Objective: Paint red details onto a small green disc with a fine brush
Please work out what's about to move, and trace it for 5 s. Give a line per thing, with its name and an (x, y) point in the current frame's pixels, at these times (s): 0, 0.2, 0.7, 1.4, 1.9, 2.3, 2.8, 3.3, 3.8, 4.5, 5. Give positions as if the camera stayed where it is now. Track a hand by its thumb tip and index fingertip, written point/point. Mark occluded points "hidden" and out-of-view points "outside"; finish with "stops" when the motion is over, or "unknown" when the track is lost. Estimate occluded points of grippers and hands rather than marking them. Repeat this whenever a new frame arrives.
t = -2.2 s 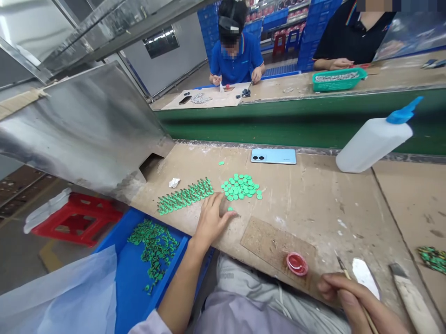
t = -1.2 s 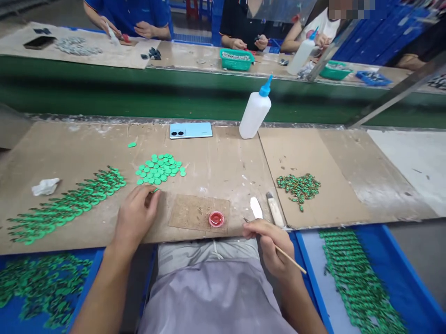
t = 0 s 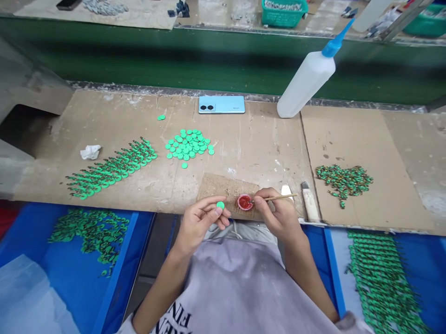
fine wooden brush: (273, 199) (268, 198) (267, 196) (272, 197) (291, 215) (291, 242) (288, 242) (288, 237) (274, 236) (264, 258) (300, 238)
small green disc: (220, 205) (221, 209) (223, 212) (224, 214) (228, 218) (233, 224) (228, 227) (224, 221) (229, 229) (230, 230) (229, 226)
left hand: (225, 208)/(227, 200) (227, 214)/(226, 204) (229, 218)/(228, 207) (231, 219)/(229, 208) (241, 225)/(229, 216) (240, 231)/(242, 217) (244, 236)/(230, 226) (234, 226)/(230, 221) (238, 234)/(241, 224) (228, 232)/(236, 230) (235, 234)/(233, 224)
right hand: (254, 196)/(251, 203) (250, 195)/(247, 204) (250, 195)/(248, 205) (255, 194)/(252, 202) (270, 213)/(259, 213) (259, 234)/(247, 239) (257, 237)/(248, 243) (258, 232)/(247, 236) (246, 231)/(239, 240) (233, 246)/(237, 253) (261, 228)/(254, 230)

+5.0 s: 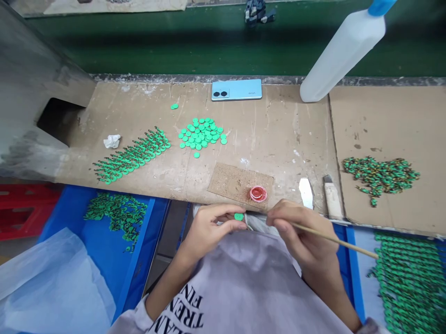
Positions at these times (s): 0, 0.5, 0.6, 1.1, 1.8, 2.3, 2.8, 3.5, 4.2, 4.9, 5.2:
fine wooden brush: (318, 234) (286, 192) (284, 191) (279, 190) (281, 195) (282, 199) (310, 237) (293, 238) (332, 251) (367, 197) (355, 205)
small green disc: (239, 216) (237, 214) (238, 212) (238, 209) (237, 209) (237, 205) (243, 215) (242, 216) (245, 216) (232, 205) (237, 214)
left hand: (245, 225)/(244, 214) (246, 221)/(243, 210) (245, 220)/(243, 208) (244, 216)/(245, 204) (244, 217)/(243, 205) (245, 212)/(242, 203) (248, 222)/(247, 211) (244, 221)/(247, 213) (247, 221)/(247, 214) (235, 207)/(236, 198) (244, 221)/(242, 208)
right hand: (273, 220)/(266, 221) (265, 187)/(261, 198) (264, 187)/(261, 198) (261, 187)/(259, 197) (260, 192)/(254, 192) (261, 196)/(257, 198) (271, 229)/(263, 233) (257, 229)/(252, 234) (284, 236)/(264, 233) (362, 186)/(356, 187) (331, 195)/(325, 193)

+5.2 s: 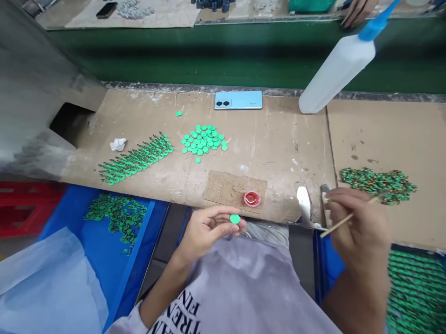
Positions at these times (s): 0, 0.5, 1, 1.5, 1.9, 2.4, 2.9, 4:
fine wooden brush: (352, 215) (282, 232) (278, 233) (274, 235) (272, 235) (273, 235) (275, 239) (279, 244)
small green disc: (235, 219) (244, 228) (245, 233) (242, 242) (241, 246) (243, 247) (245, 253) (245, 254)
tiny green and brown figurine: hidden (256, 228) (251, 230) (247, 236) (246, 239) (248, 240) (248, 245) (248, 246)
left hand: (242, 227)/(241, 214) (248, 239)/(252, 223) (252, 242)/(253, 227) (250, 251)/(242, 244) (247, 261)/(243, 249) (249, 253)/(244, 249) (247, 255)/(236, 256) (249, 257)/(231, 258)
right hand: (328, 205)/(322, 202) (258, 234)/(254, 231) (254, 232)/(252, 233) (250, 239)/(250, 241) (250, 239)/(247, 241) (252, 243)/(251, 245) (253, 245)/(249, 247) (254, 247)/(251, 250)

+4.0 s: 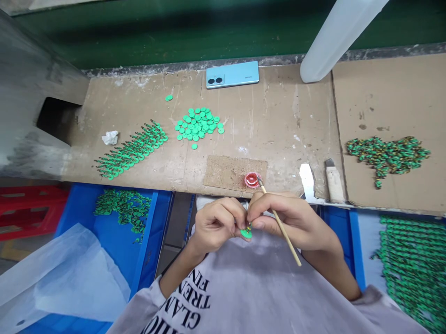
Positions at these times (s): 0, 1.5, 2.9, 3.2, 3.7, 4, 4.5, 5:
left hand: (250, 235)/(232, 238) (254, 234)/(232, 235) (258, 238)/(233, 237) (256, 238)/(235, 238) (251, 232)/(230, 238) (258, 240)/(235, 234) (251, 232)/(226, 235) (255, 235)/(220, 234)
right hand: (254, 225)/(251, 228) (248, 223)/(254, 217) stops

